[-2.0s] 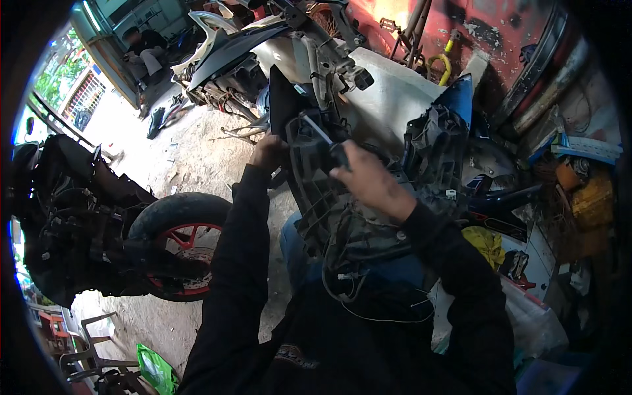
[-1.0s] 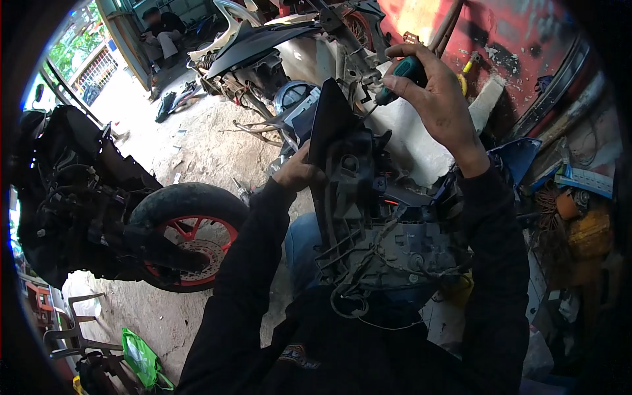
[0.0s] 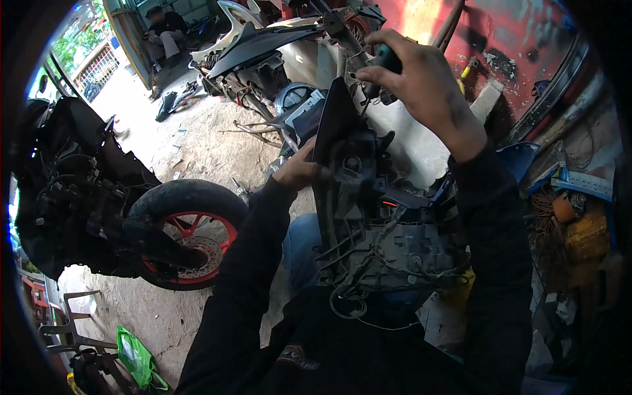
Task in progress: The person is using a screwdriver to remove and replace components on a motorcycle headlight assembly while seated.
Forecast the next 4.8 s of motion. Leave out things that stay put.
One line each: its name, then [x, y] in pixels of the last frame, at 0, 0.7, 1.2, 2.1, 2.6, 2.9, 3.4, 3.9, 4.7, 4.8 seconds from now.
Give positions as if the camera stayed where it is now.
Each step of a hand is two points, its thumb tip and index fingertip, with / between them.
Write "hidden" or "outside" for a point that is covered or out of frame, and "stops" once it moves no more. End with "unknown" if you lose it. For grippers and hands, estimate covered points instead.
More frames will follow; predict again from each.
green-handled screwdriver: [372, 90] [387, 89] [375, 94] [333, 104] [345, 101] [344, 107] [344, 103] [352, 108] [371, 113] [375, 132]
motorcycle headlight assembly with blue fairing: [395, 237] [404, 255] [402, 248] [381, 247] [375, 256] [371, 256] [370, 247] [375, 244] stops
left hand: [325, 179]/[345, 131] [343, 185]/[357, 146] [329, 170]/[347, 138] [295, 155]/[305, 154] [300, 154]/[312, 153] [303, 163]/[319, 162] [329, 103]/[339, 95] [354, 120]/[351, 109] [349, 129]/[353, 118] [335, 135]/[347, 124]
right hand: [364, 68]/[373, 44] [385, 30]/[387, 64] [368, 59]/[365, 48] [336, 74]/[324, 66] [346, 67]/[334, 58] [335, 81]/[336, 74] [348, 74]/[333, 69] [347, 85]/[341, 79] [378, 90]/[366, 81] [377, 108]/[367, 99]

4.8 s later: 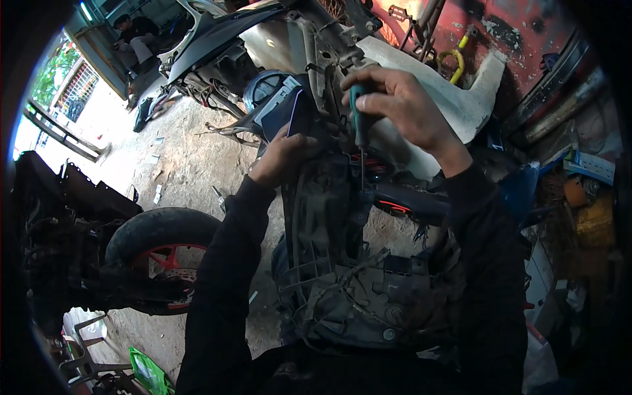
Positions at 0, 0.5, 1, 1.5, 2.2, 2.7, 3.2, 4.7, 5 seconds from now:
green-handled screwdriver: [361, 136] [373, 169] [375, 168] [377, 167] [380, 165] [400, 173] [421, 199] [351, 233] [342, 219]
motorcycle headlight assembly with blue fairing: [375, 276] [380, 274] [380, 273] [380, 273] [391, 274] [419, 280] [432, 289] [395, 299] [390, 300]
left hand: [308, 140]/[325, 121] [309, 143]/[326, 127] [310, 142]/[326, 127] [307, 143]/[322, 126] [304, 142]/[317, 121] [322, 159]/[327, 160] [336, 176]/[339, 141] [274, 204]/[281, 188] [270, 207]/[275, 197]
right hand: [362, 100]/[347, 87] [380, 148]/[371, 135] [383, 146]/[373, 133] unknown

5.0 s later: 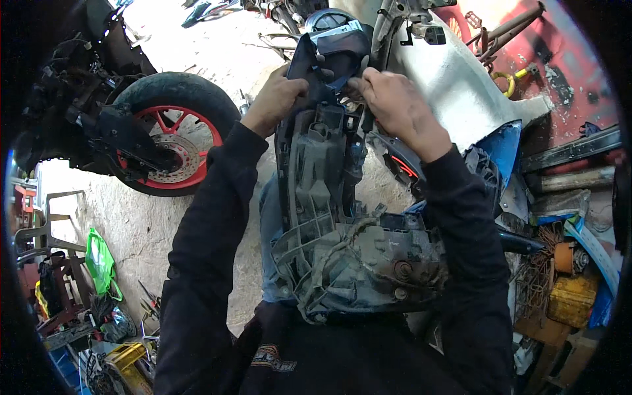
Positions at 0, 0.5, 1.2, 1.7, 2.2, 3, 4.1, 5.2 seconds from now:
green-handled screwdriver: [366, 126] [373, 125] [369, 120] [362, 119] [365, 116] [361, 119] [403, 115] [378, 96]
left hand: [305, 88]/[312, 84] [326, 91]/[323, 48] [368, 139]/[357, 95] [360, 136]/[350, 81] [364, 135]/[352, 72] [367, 141]/[352, 73] [339, 126]/[337, 118] [349, 86]/[339, 97]
right hand: [357, 85]/[364, 86] [372, 93]/[363, 82] [361, 94]/[363, 75] [367, 90]/[363, 79] [369, 85]/[358, 77] [374, 98]/[361, 73] [424, 99]/[405, 80] [384, 94]/[369, 80]

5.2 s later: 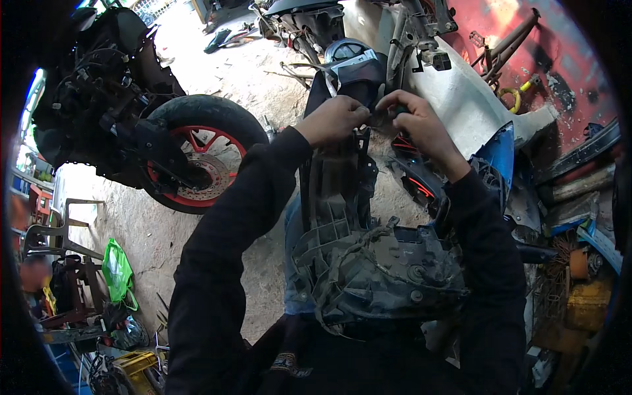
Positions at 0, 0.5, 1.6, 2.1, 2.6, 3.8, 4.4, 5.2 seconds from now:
green-handled screwdriver: [388, 120] [399, 135] [441, 147] [481, 129] [489, 112] [479, 116] [490, 127] [489, 121]
left hand: [364, 113]/[355, 123] [387, 138]/[384, 139] [397, 180]/[400, 168] [438, 169]/[443, 151] [468, 172]/[461, 138] [481, 184]/[457, 151] [486, 196]/[462, 158] [481, 146]/[477, 136]
right hand: [393, 118]/[380, 107] [396, 141]/[392, 132] [443, 129]/[439, 115] [483, 108]/[481, 98] [489, 88]/[493, 78] [472, 74]/[477, 81] [478, 84]/[479, 90] [491, 85]/[484, 88]

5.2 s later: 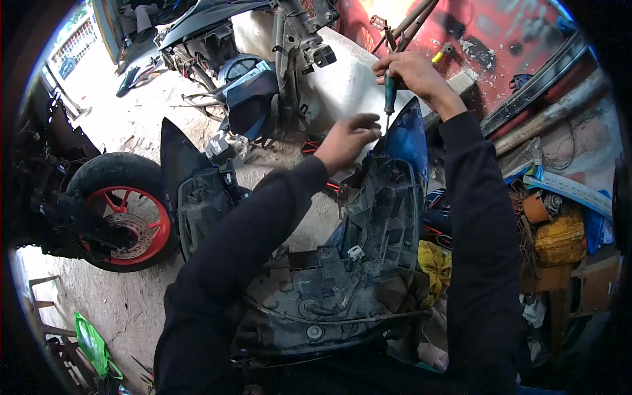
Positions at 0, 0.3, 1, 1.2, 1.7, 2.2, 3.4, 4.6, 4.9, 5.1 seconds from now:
green-handled screwdriver: [389, 105] [388, 105] [389, 105] [387, 105] [393, 106] [402, 100] [356, 160] stops
left hand: [385, 134]/[381, 124] [392, 124]/[392, 120] [397, 131]/[382, 126] [394, 140]/[379, 130] [381, 153]/[383, 145] [383, 150]/[388, 136] [324, 197]/[322, 187] [342, 195]/[330, 186] [340, 192]/[331, 183] [343, 190]/[341, 190]
right hand: [385, 65]/[378, 71] [387, 69]/[377, 64] [388, 75]/[379, 63] [385, 75]/[382, 65] [399, 79]/[375, 71] [415, 67]/[392, 58] [358, 131]/[345, 128] [356, 134]/[345, 131] [343, 131]/[344, 129] [350, 114]/[348, 124]

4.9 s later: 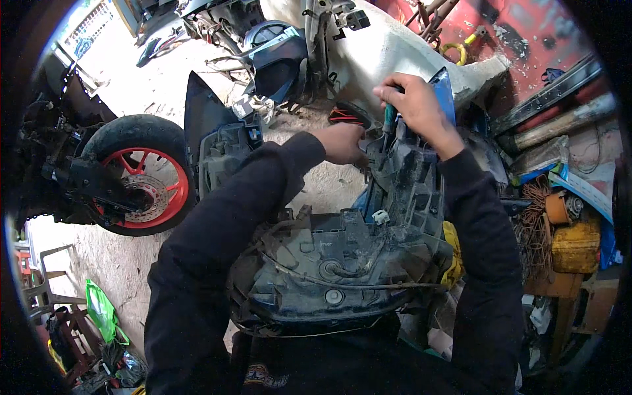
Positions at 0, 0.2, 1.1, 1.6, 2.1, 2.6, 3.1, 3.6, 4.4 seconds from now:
green-handled screwdriver: [388, 128] [388, 127] [386, 124] [385, 125] [385, 124] [405, 111] [401, 124] [397, 124] [355, 139]
left hand: [370, 159]/[361, 150] [373, 157]/[371, 158] [387, 143]/[377, 129] [387, 161]/[382, 138] [381, 171]/[378, 155] [379, 169]/[377, 156] [383, 170]/[387, 155] [359, 161]/[359, 149] [251, 143]/[261, 125]
right hand: [378, 95]/[379, 94] [387, 79]/[383, 89] [373, 91]/[380, 81] [373, 96]/[374, 85] [386, 97]/[368, 81] [411, 86]/[389, 71] [403, 101]/[385, 85] [393, 100]/[378, 87] [366, 129]/[366, 116]

